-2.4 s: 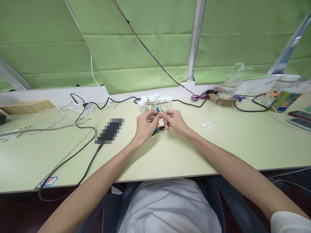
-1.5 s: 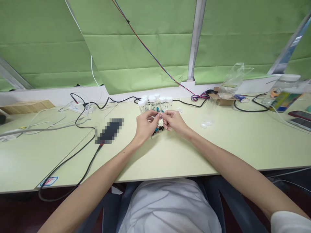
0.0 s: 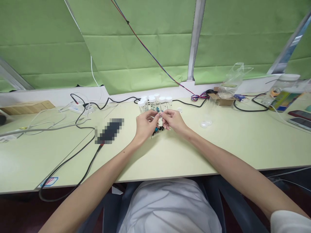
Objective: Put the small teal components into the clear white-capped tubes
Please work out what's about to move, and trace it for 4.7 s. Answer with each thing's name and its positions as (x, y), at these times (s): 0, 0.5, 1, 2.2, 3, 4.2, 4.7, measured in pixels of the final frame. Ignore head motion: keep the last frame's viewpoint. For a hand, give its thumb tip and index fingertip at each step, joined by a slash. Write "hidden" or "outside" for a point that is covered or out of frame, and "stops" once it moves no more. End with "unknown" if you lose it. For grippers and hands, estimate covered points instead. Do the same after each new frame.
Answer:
right hand: (158, 111)/(162, 118) (158, 112)/(161, 114) (162, 108)/(161, 111) (164, 105)/(163, 112) (163, 106)/(162, 116) (163, 106)/(162, 118) (161, 108)/(160, 119)

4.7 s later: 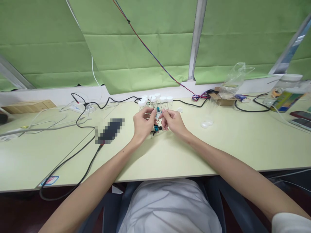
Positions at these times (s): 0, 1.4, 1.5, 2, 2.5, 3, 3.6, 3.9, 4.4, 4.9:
right hand: (161, 107)/(160, 119) (162, 106)/(163, 117) (163, 107)/(163, 117) (162, 108)/(162, 118) (160, 109)/(162, 119) (160, 110)/(162, 120) (159, 111)/(161, 121) (159, 111)/(160, 122) stops

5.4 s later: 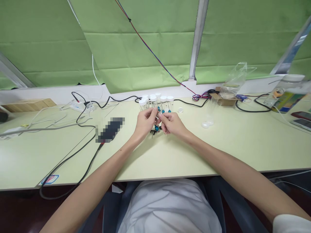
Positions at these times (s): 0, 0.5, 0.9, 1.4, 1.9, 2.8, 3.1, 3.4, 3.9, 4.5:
small bunch of teal wire-lead components: (157, 115) (156, 116) (158, 115) (160, 112) (160, 113) (160, 109) stops
left hand: (161, 107)/(159, 117) (160, 109)/(161, 115) (160, 110)/(160, 113) (161, 111)/(159, 111) (161, 111)/(160, 110) (164, 111)/(161, 108) (164, 111)/(162, 105) stops
right hand: (156, 113)/(159, 124) (157, 113)/(160, 123) (158, 112)/(160, 123) (159, 109)/(162, 121) (159, 110)/(163, 119) (162, 107)/(165, 117) (163, 108)/(166, 117) (165, 109)/(166, 116) (162, 108)/(166, 117) (163, 108)/(166, 117)

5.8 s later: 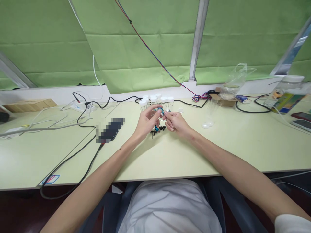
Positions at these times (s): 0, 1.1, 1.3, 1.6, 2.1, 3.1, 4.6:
left hand: (164, 110)/(163, 108) (161, 108)/(162, 114) (160, 107)/(162, 115) (159, 110)/(160, 115) (159, 114)/(160, 113) (158, 114)/(164, 112) (161, 112)/(162, 112)

